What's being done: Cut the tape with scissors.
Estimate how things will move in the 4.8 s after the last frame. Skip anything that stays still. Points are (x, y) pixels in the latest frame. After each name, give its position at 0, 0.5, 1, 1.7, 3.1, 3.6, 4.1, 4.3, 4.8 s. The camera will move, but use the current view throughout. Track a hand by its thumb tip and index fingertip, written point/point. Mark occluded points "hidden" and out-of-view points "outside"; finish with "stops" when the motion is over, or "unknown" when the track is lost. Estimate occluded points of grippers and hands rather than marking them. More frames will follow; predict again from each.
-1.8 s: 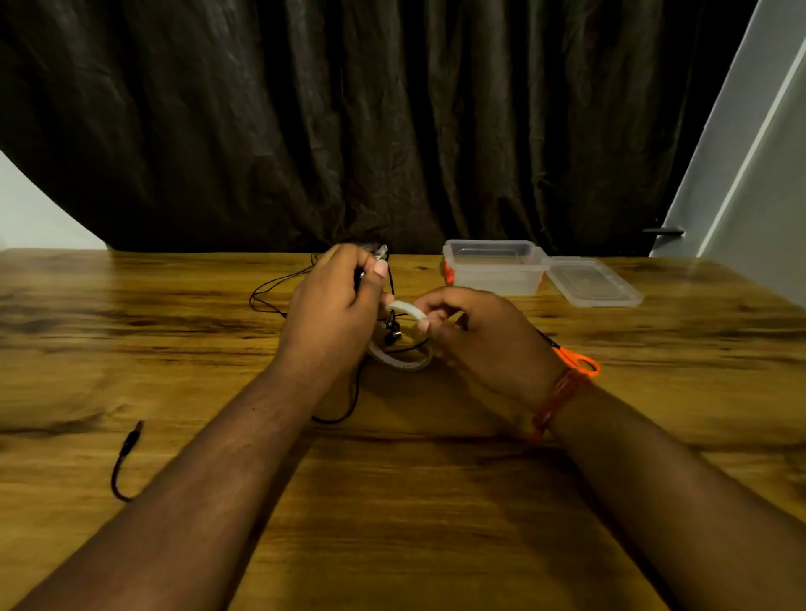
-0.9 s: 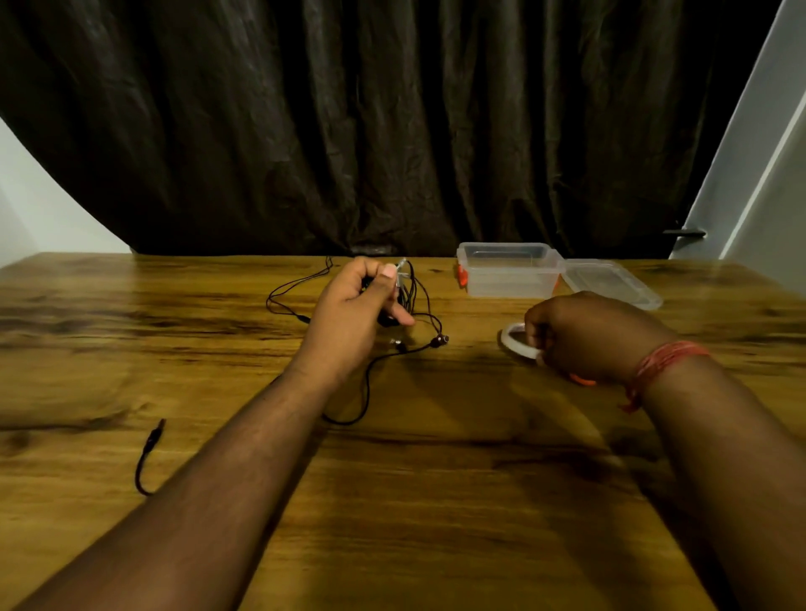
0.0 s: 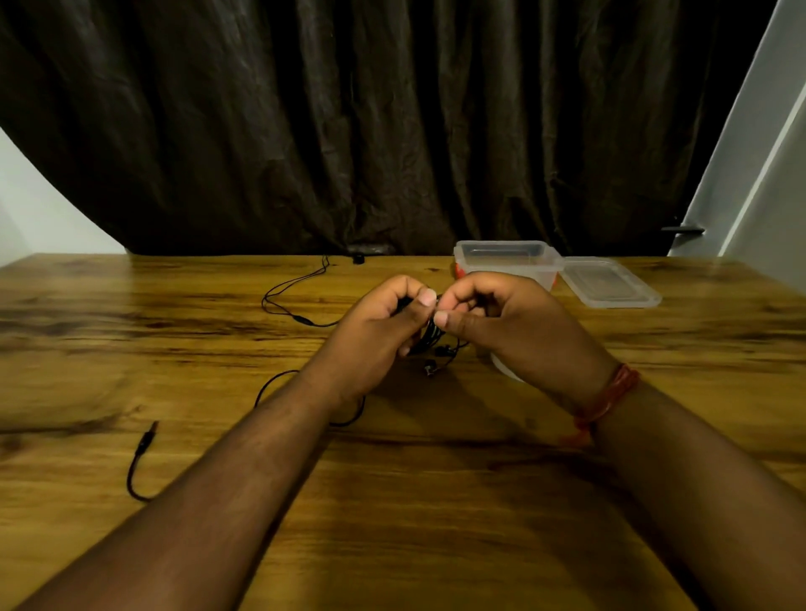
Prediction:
coiled black earphones: (431, 335) (428, 335) (428, 334) (432, 332) (455, 349) stops
left hand: (432, 293)/(434, 314) (429, 293)/(436, 312) (432, 296)/(434, 313) (411, 293)/(434, 303) (447, 319)/(450, 318) (442, 318)/(448, 325) (449, 325)/(451, 329) (447, 330)/(448, 333) (441, 324)/(438, 327)
right hand: (436, 320)/(436, 315) (435, 317)/(435, 312) (445, 321)/(453, 308) (478, 288)/(468, 280) (471, 316)/(458, 274) (473, 297)/(455, 252) (471, 310)/(449, 264) (470, 318)/(449, 269) (471, 311)/(451, 254)

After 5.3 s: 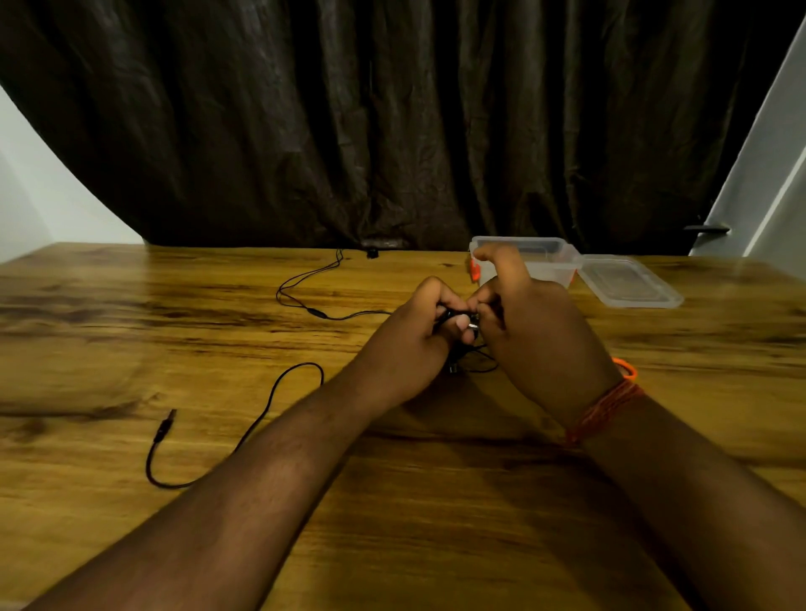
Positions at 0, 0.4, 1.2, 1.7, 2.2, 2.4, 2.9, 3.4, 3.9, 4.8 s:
coiled black earphones: (465, 345) (467, 349) (450, 349) (450, 342) (439, 325) (437, 324) (444, 323) (445, 324) (448, 324) (456, 318)
left hand: (465, 315)/(465, 310) (468, 318)/(466, 325) (444, 308)/(451, 319) (443, 302)/(447, 303) (432, 293)/(434, 290) (431, 294)/(438, 290) (441, 286)/(447, 284) (440, 297)/(451, 291) (448, 300)/(451, 293) (448, 298)/(457, 291)
right hand: (479, 307)/(469, 247) (477, 305)/(464, 249) (465, 341)/(448, 281) (460, 312)/(448, 261) (452, 307)/(446, 260) (447, 302)/(453, 268) (456, 299)/(479, 281) (459, 304)/(476, 285) (462, 308)/(472, 277) (469, 298)/(476, 272)

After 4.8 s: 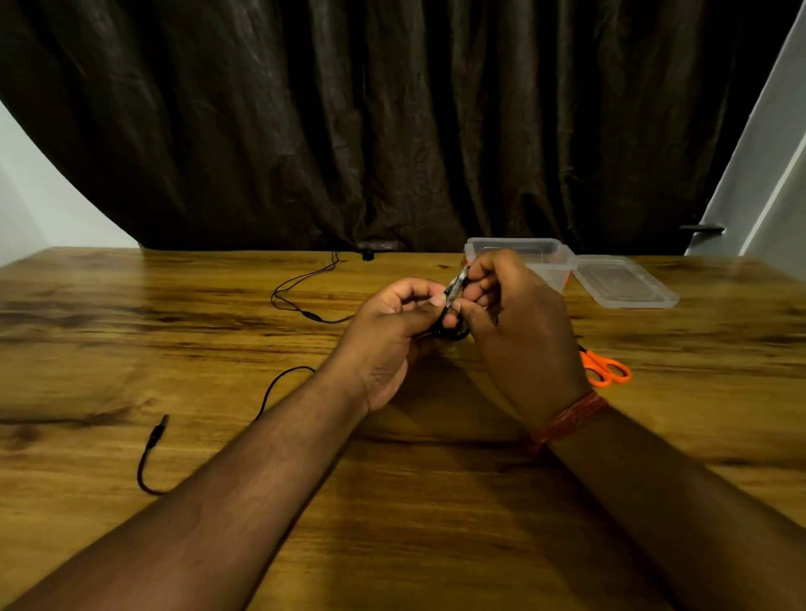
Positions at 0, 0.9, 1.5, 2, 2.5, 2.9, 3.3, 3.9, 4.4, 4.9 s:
left hand: (442, 301)/(450, 294) (435, 301)/(442, 290) (449, 313)/(450, 306) (457, 317)/(451, 290) (454, 315)/(450, 308) (443, 308)/(445, 306) (449, 311)/(457, 306) (439, 300)/(440, 295) (440, 298)/(447, 285) (433, 292)/(433, 287)
right hand: (462, 301)/(469, 275) (463, 304)/(462, 289) (463, 313)/(469, 300) (462, 312)/(477, 296) (465, 313)/(478, 293) (463, 313)/(470, 299) (468, 308)/(478, 297) (476, 286)/(475, 278) (469, 293)/(469, 283) (474, 286)/(468, 284)

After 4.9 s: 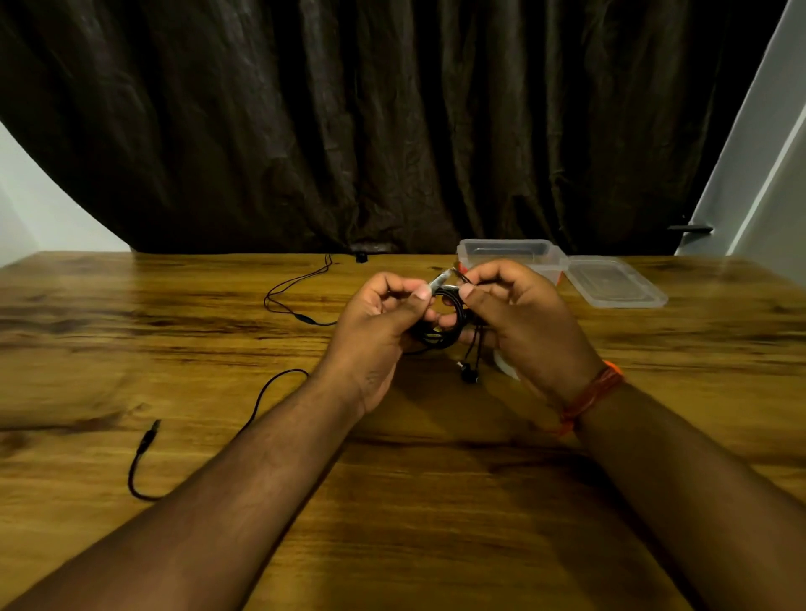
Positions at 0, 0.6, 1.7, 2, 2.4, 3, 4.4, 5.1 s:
coiled black earphones: (442, 316) (430, 315) (444, 328) (441, 336) (443, 335) (434, 314) (436, 301) (446, 312)
left hand: (424, 294)/(424, 289) (413, 288)/(411, 280) (430, 287)/(430, 314) (429, 285)/(433, 312) (423, 288)/(435, 307) (400, 285)/(420, 279) (452, 302)/(449, 294) (463, 317)/(459, 301)
right hand: (465, 288)/(459, 285) (462, 297)/(459, 294) (428, 333)/(438, 307) (442, 325)/(436, 313) (444, 310)/(441, 301) (449, 298)/(450, 284) (458, 289)/(444, 274) (452, 301)/(433, 291)

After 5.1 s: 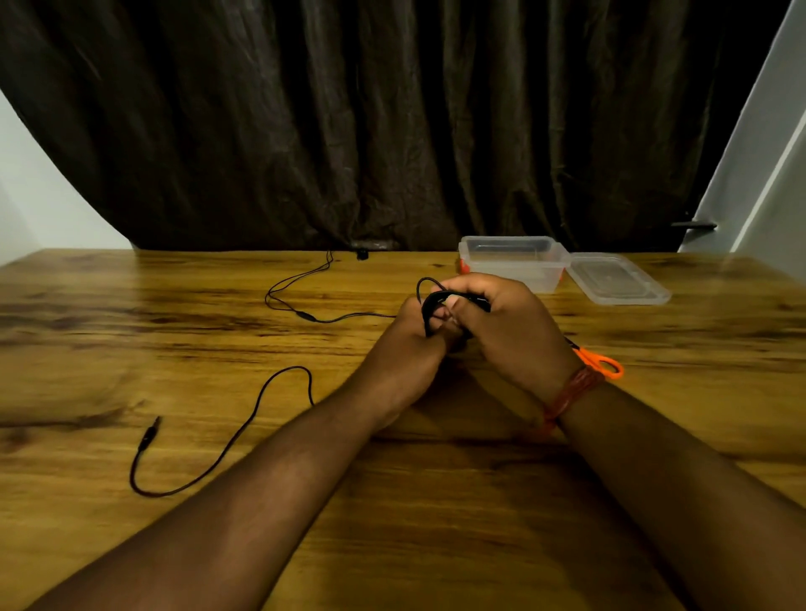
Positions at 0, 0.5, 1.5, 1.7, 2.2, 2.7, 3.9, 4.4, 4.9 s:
coiled black earphones: (447, 309) (462, 314) (453, 319) (460, 323) (461, 329) (425, 307) (448, 314) (446, 316) (453, 333)
left hand: (464, 314)/(460, 298) (457, 322)/(462, 315) (428, 292)/(445, 286) (441, 290)/(453, 294) (440, 300)/(446, 296) (405, 286)/(406, 275) (424, 289)/(428, 290) (423, 294)/(431, 284) (436, 293)/(442, 311)
right hand: (453, 298)/(434, 288) (474, 291)/(455, 284) (454, 279)/(443, 283) (462, 267)/(454, 291) (477, 255)/(454, 289) (433, 297)/(446, 273) (446, 302)/(441, 282) (451, 293)/(448, 286) (441, 308)/(444, 294)

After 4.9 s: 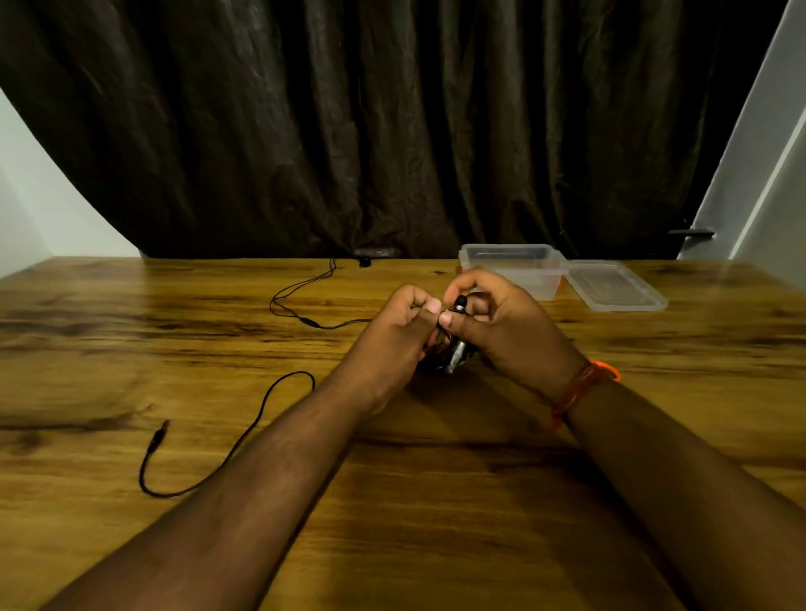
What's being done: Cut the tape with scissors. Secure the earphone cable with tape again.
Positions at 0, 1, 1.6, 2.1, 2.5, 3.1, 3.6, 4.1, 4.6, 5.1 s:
coiled black earphones: (452, 339) (427, 322) (430, 326) (436, 329) (435, 331) (438, 338) (422, 331) stops
roll of clear tape: (556, 357) (556, 357) (556, 357) (556, 357) (556, 357) (486, 322) (451, 293) (461, 293) (457, 301) (455, 302)
left hand: (436, 300)/(441, 317) (421, 287)/(419, 298) (433, 302)/(425, 310) (435, 302)/(426, 313) (432, 305)/(426, 314) (431, 309)/(425, 318) (411, 299)/(422, 300) (428, 298)/(430, 305) (436, 314)/(439, 310) (428, 294)/(433, 303)
right hand: (441, 314)/(443, 301) (446, 313)/(436, 290) (449, 318)/(446, 294) (513, 287)/(505, 278) (573, 329)/(578, 330) (488, 334)/(497, 333) (443, 321)/(452, 321) (444, 317)/(457, 314) (444, 317)/(455, 301) (461, 295)/(452, 291)

